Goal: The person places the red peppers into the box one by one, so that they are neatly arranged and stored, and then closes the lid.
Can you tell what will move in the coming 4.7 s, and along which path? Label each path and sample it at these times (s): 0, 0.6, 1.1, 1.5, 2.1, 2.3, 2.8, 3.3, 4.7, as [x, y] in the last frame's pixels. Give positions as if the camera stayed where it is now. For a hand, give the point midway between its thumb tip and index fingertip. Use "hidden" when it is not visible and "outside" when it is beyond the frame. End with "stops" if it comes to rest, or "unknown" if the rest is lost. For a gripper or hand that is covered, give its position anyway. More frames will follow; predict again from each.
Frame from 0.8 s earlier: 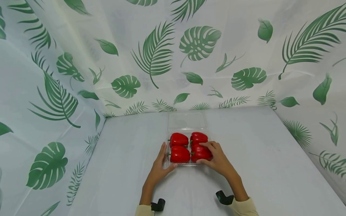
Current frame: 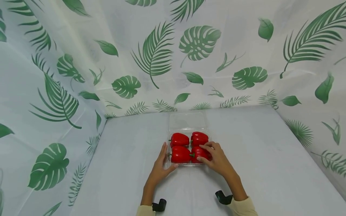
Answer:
clear plastic hinged box lid: [188, 120] [188, 120] [188, 120] [188, 120] [188, 120] [188, 120] [188, 120] [188, 120] [189, 112]
right hand: [205, 152] [204, 152] [205, 152] [204, 152] [211, 144] [216, 140] [221, 126] [219, 121] [215, 120]

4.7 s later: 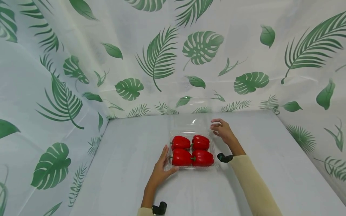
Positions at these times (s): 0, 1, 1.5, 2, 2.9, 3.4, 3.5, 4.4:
clear plastic hinged box lid: [190, 115] [192, 138] [192, 148] stops
right hand: [217, 124] [222, 134] [221, 138] [222, 142] [223, 168] [223, 168] [223, 168] [224, 163]

